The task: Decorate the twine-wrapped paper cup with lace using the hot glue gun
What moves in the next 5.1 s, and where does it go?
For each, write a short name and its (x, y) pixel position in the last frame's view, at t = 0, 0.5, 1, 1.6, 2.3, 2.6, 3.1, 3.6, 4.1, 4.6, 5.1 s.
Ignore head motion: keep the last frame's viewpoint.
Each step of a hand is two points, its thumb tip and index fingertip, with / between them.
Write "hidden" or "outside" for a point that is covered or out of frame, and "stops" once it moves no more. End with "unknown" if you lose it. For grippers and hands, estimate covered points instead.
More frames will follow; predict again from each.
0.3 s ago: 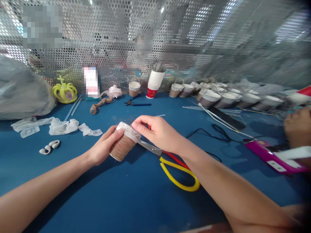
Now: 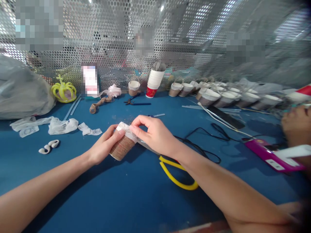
twine-wrapped paper cup with lace trim: (123, 142) (120, 139) (123, 141) (121, 135) (124, 143) (122, 142) (122, 142) (120, 143) (120, 135) (121, 137) (122, 135)
left hand: (125, 128)/(126, 130) (119, 122)/(129, 134) unknown
right hand: (131, 125)/(134, 131) (130, 124)/(134, 128) (126, 130)/(129, 132) (125, 128)/(130, 137) (127, 124)/(131, 136) (129, 126)/(135, 134) (122, 131)/(134, 139) (127, 131)/(133, 135) (144, 109)/(145, 122) (145, 107)/(146, 126) (126, 131)/(131, 136)

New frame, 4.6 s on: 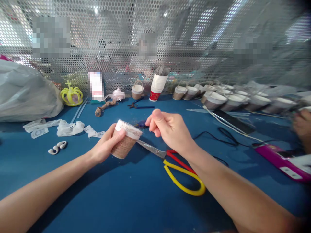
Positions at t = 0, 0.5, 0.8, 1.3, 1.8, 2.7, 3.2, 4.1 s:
twine-wrapped paper cup with lace trim: (125, 140) (127, 137) (124, 138) (124, 135) (124, 133) (126, 128) (123, 135) (116, 133)
blue hot glue gun: (144, 124) (144, 124) (144, 124) (144, 124) (144, 124) (155, 123) (152, 122) (147, 121)
left hand: (126, 128)/(128, 130) (136, 148)/(128, 125) (135, 147)/(129, 129) (135, 144)/(128, 127) (129, 135)/(127, 125) (130, 141)/(124, 118) (126, 149)/(120, 125) (122, 145)/(115, 126)
right hand: (148, 111)/(150, 129) (130, 134)/(135, 139) (130, 135)/(134, 134) (133, 130)/(137, 131) (133, 125)/(145, 134) (160, 114)/(160, 120) (155, 126)/(159, 128) (142, 129)/(144, 130)

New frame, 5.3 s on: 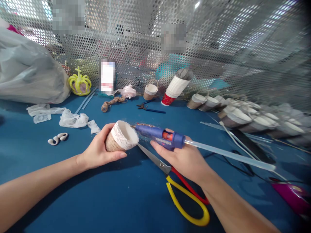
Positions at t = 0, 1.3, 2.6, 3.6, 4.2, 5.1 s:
twine-wrapped paper cup with lace trim: (121, 137) (117, 130) (123, 137) (122, 132) (123, 133) (121, 131)
blue hot glue gun: (160, 136) (164, 136) (162, 128) (164, 124) (167, 128) (164, 124)
left hand: (126, 154)/(120, 127) (123, 145)/(114, 119) (122, 151)/(126, 129) (121, 148)/(123, 121) (125, 150)/(123, 123) (125, 150)/(122, 124)
right hand: (153, 141)/(157, 144) (156, 140)/(161, 145) (156, 135)/(157, 143) (163, 129)/(158, 139) (159, 136)/(165, 148) (162, 128)/(158, 137)

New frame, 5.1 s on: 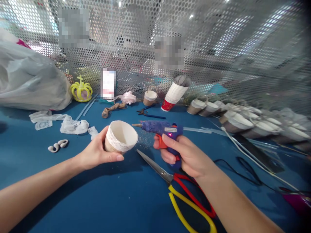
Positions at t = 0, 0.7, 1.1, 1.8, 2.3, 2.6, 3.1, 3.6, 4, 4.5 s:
twine-wrapped paper cup with lace trim: (121, 138) (121, 140) (122, 142) (121, 139) (120, 138) (120, 138) (119, 136) (118, 133) stops
blue hot glue gun: (163, 131) (159, 136) (159, 136) (165, 138) (162, 139) (162, 139) (162, 139) (162, 140) stops
left hand: (124, 157)/(121, 131) (125, 157)/(121, 131) (126, 159)/(122, 133) (124, 153)/(116, 128) (123, 150)/(116, 127) (124, 150)/(117, 127) (122, 147)/(114, 125) (121, 144)/(113, 123) stops
right hand: (161, 135)/(157, 145) (153, 143)/(154, 153) (154, 143)/(159, 156) (156, 147)/(165, 160) (153, 148)/(163, 160) (155, 145)/(162, 157) (155, 147)/(167, 162) (154, 149)/(169, 164) (155, 147)/(167, 161) (155, 150)/(164, 159)

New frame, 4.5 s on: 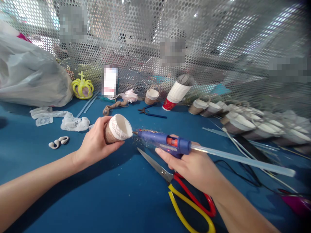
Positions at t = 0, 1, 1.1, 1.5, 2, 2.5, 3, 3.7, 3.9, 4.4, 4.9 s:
twine-wrapped paper cup with lace trim: (118, 130) (122, 136) (123, 135) (124, 138) (125, 139) (125, 139) (126, 143) (126, 143) (126, 144) (126, 145) (127, 152)
blue hot glue gun: (165, 140) (161, 130) (162, 131) (171, 131) (172, 129) (171, 129) (172, 134) (176, 134) (175, 136) (171, 134) (171, 136)
left hand: (121, 140)/(113, 120) (126, 148)/(124, 126) (125, 148)/(123, 126) (124, 152)/(122, 127) (125, 154)/(123, 128) (125, 158)/(125, 130) (125, 159)/(127, 134) (126, 161)/(127, 135) (127, 163)/(127, 136) (126, 163)/(127, 136) (123, 170)/(130, 144)
right hand: (156, 149)/(166, 159) (158, 135)/(155, 146) (157, 137)/(154, 148) (163, 141)/(164, 150) (163, 138)/(164, 147) (165, 139)/(163, 147) (164, 143)/(177, 154) (167, 143)/(176, 151) (165, 145)/(173, 151) (164, 145)/(178, 155) (164, 146)/(172, 152)

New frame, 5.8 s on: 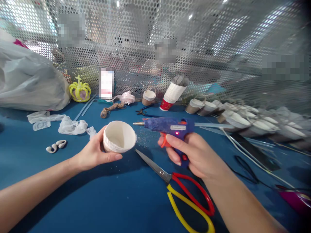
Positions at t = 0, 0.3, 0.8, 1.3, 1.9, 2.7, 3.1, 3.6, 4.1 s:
blue hot glue gun: (171, 127) (159, 130) (161, 134) (162, 134) (168, 132) (162, 130) (157, 130) (158, 138) (164, 136)
left hand: (123, 156)/(120, 130) (123, 155)/(119, 134) (123, 153)/(118, 128) (124, 155)/(119, 131) (124, 153)/(117, 128) (122, 150)/(117, 124) (124, 153)/(118, 123) (123, 150)/(117, 128) (124, 156)/(120, 131)
right hand: (165, 134)/(163, 145) (157, 135)/(154, 146) (153, 143)/(156, 151) (156, 143)/(170, 157) (159, 143)/(161, 150) (158, 135)/(155, 146) (155, 137)/(152, 147) (151, 147)/(159, 158) (158, 145)/(170, 158)

